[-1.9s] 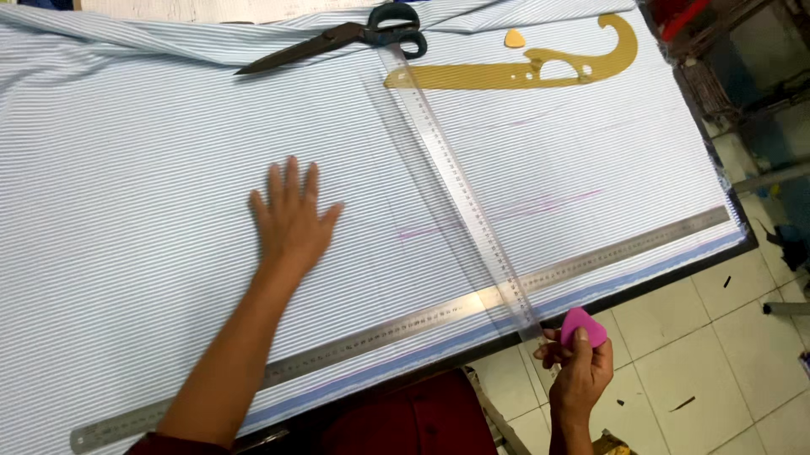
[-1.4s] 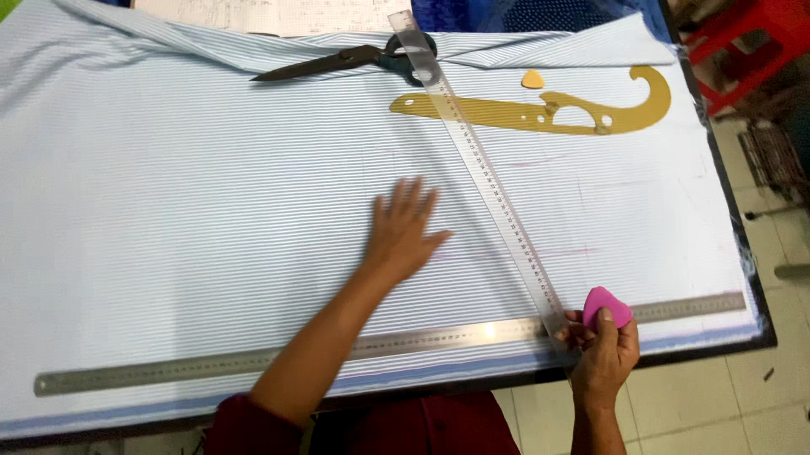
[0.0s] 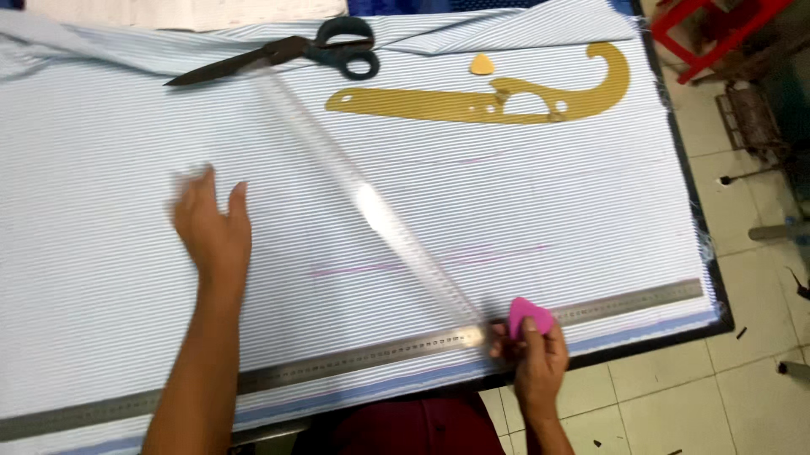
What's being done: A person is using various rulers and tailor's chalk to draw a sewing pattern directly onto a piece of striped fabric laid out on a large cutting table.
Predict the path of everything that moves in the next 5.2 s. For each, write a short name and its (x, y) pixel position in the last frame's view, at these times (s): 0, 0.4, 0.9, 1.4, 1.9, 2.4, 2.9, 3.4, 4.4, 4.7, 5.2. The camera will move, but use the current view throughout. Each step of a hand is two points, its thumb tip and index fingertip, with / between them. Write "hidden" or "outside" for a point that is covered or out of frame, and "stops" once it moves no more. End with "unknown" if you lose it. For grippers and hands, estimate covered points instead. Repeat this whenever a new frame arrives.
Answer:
clear plastic straight ruler: (383, 217) (309, 254) (311, 271) (354, 248) (298, 154) (376, 296) (376, 330) (446, 310) (259, 241) (266, 257) (265, 252)
pink tailor's chalk: (529, 317) (479, 331) (473, 347) (459, 360) (558, 261) (521, 166) (540, 106) (541, 265) (381, 346) (377, 334) (389, 333)
left hand: (240, 185)/(210, 169) (314, 254)/(319, 250) (306, 264)/(310, 268) (358, 257)/(366, 252) (302, 149)/(303, 96) (385, 292)/(379, 281) (389, 315)/(382, 312) (457, 295)/(450, 297) (262, 285)/(264, 284) (261, 278)/(266, 278) (263, 275)/(267, 273)
right hand: (530, 323)/(523, 311) (480, 337)/(472, 322) (474, 354)/(467, 346) (459, 365)/(452, 362) (558, 264)/(553, 244) (521, 164)/(517, 171) (540, 105)/(526, 106) (543, 270)/(528, 270) (383, 358)/(374, 332) (376, 339)/(374, 324) (384, 337)/(381, 331)

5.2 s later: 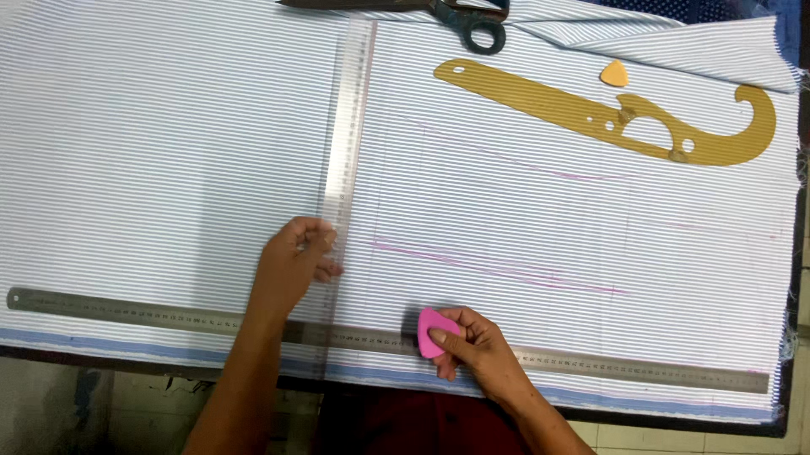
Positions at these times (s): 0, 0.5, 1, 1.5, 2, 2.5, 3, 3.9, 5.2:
clear plastic straight ruler: (335, 210) (288, 152) stops
pink tailor's chalk: (437, 331) (445, 163) (439, 121) (438, 121) (433, 139) (425, 155) (421, 162) (405, 185) (390, 215)
left hand: (331, 234)/(334, 233) (330, 116)/(340, 108) (399, 114)/(416, 125) (402, 109)/(414, 124) (397, 123)/(408, 139) (395, 129)/(405, 141) (393, 141)/(402, 153) (373, 167)/(381, 175) (363, 206)/(370, 210)
right hand: (432, 334)/(428, 325) (445, 155)/(453, 144) (439, 112)/(443, 96) (436, 113)/(445, 101) (431, 132)/(439, 117) (422, 149)/(436, 137) (418, 157)/(436, 145) (405, 182)/(418, 169) (385, 212)/(389, 193)

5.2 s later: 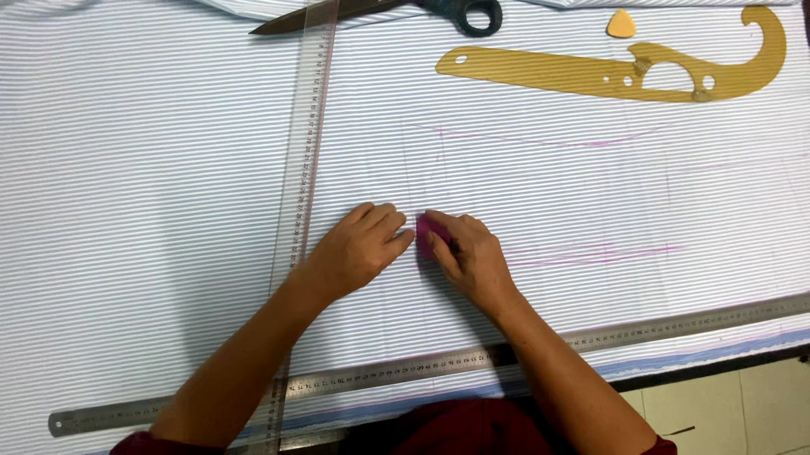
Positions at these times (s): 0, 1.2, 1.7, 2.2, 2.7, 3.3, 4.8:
clear plastic straight ruler: (296, 196) (300, 236) (431, 331) (540, 322) (596, 234) (572, 238) (528, 174)
pink tailor's chalk: (432, 236) (547, 273) (793, 229) (737, 298) (752, 293) (739, 283) (753, 183)
left hand: (401, 235)/(408, 236) (309, 266)/(296, 247) (451, 330)/(438, 306) (574, 310)/(560, 310) (637, 256)/(623, 248) (625, 227)/(603, 239) (613, 155)/(584, 163)
right hand: (427, 235)/(424, 214) (551, 273)/(537, 271) (802, 229)/(767, 221) (734, 300)/(731, 303) (751, 307)/(741, 301) (740, 297)/(721, 284) (752, 189)/(752, 202)

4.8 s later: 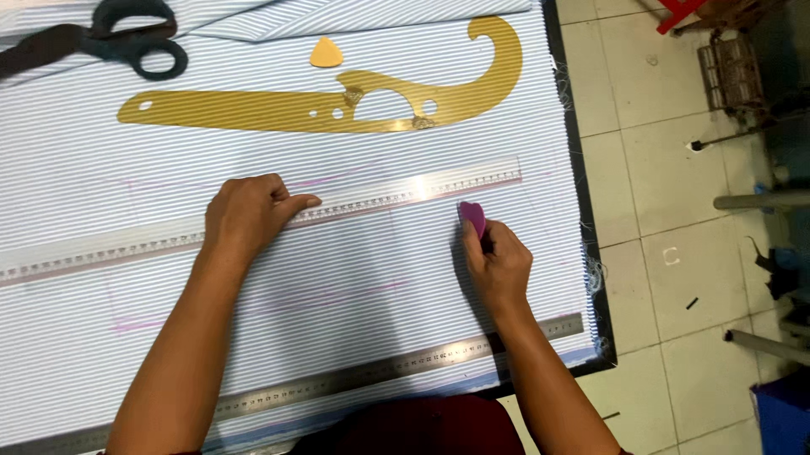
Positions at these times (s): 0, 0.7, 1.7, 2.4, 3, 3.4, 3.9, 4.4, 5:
clear plastic straight ruler: (240, 224) (252, 221) (473, 338) (490, 352) (485, 346) (428, 261) (235, 199) (190, 245) (184, 236)
pink tailor's chalk: (472, 219) (468, 212) (519, 376) (471, 193) (486, 273) (514, 346) (473, 294) (474, 259) (451, 207)
left hand: (314, 201)/(281, 212) (317, 200)/(284, 208) (445, 220)/(424, 195) (457, 247)/(429, 193) (456, 247)/(427, 192) (369, 166)/(317, 126) (286, 158)/(270, 147) (305, 210)/(283, 205) (307, 207)/(282, 201)
right hand: (469, 225)/(475, 238) (463, 214)/(470, 220) (518, 389)/(516, 371) (465, 200)/(476, 210) (474, 280)/(485, 289) (513, 358)/(505, 340) (463, 304)/(462, 284) (463, 260)/(468, 276) (447, 214)/(455, 223)

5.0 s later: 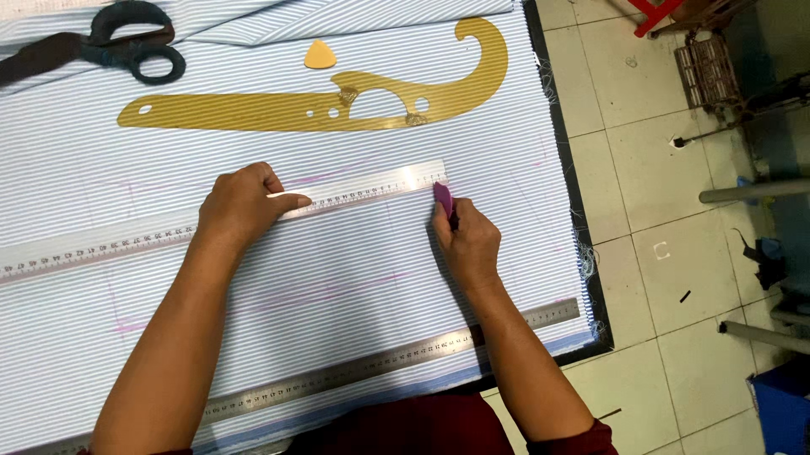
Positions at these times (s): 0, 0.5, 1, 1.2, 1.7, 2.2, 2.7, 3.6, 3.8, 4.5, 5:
clear plastic straight ruler: (184, 234) (330, 138) (423, 201) (424, 265) (457, 354) (463, 348) (460, 343) (455, 351) (380, 353) (350, 361) (350, 361)
pink tailor's chalk: (444, 200) (533, 262) (514, 314) (521, 391) (455, 286) (457, 201) (438, 162) (522, 382) (474, 323) (427, 316) (425, 318)
yellow French curve ruler: (329, 110) (329, 110) (329, 110) (329, 110) (329, 110) (329, 110) (329, 110) (329, 110) (329, 110) (324, 106) (297, 158)
left hand: (304, 203)/(279, 198) (293, 47)/(298, 38) (385, 120)/(385, 126) (372, 163)/(348, 143) (429, 243)/(415, 203) (445, 264)/(429, 187) (446, 266)/(427, 190) (410, 204)/(396, 185) (335, 169)/(332, 164) (320, 126)/(328, 109) (288, 164)/(306, 157)
right hand: (440, 206)/(448, 215) (525, 273)/(522, 250) (510, 327)/(509, 311) (522, 399)/(508, 387) (451, 291)/(456, 294) (453, 209)/(460, 220) (434, 167)/(448, 177) (520, 390)/(513, 387) (476, 333)/(473, 336) (433, 324)/(441, 302) (487, 198)/(517, 174)

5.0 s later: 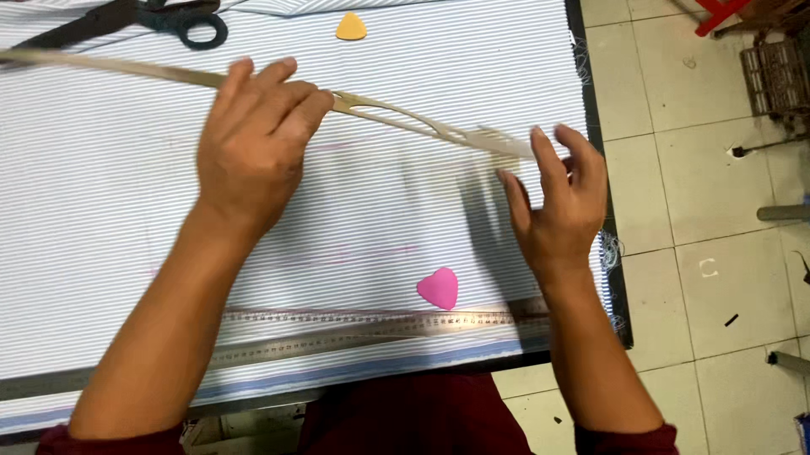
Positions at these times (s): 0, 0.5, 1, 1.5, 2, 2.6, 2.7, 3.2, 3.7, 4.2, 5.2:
yellow French curve ruler: (316, 97) (454, 29) (465, 117) (474, 122) (475, 121) (477, 125) (477, 125) (478, 126) (479, 128) (481, 125) (475, 102)
left hand: (307, 102)/(325, 98) (359, 153)/(352, 106) (396, 235)/(420, 210) (398, 235)/(424, 210) (398, 226)/(421, 201) (392, 243)/(416, 213) (391, 244)/(417, 215) (391, 244)/(416, 216) (391, 245)/(417, 218) (393, 243)/(417, 215) (401, 228)/(421, 196)
right hand: (505, 161)/(536, 133) (410, 231)/(427, 219) (400, 233)/(414, 240) (428, 204)/(466, 174) (425, 208)/(461, 181) (425, 212)/(462, 184) (425, 213)/(462, 185) (424, 214)/(461, 187) (396, 253)/(414, 229) (402, 237)/(432, 215) (412, 214)/(435, 188)

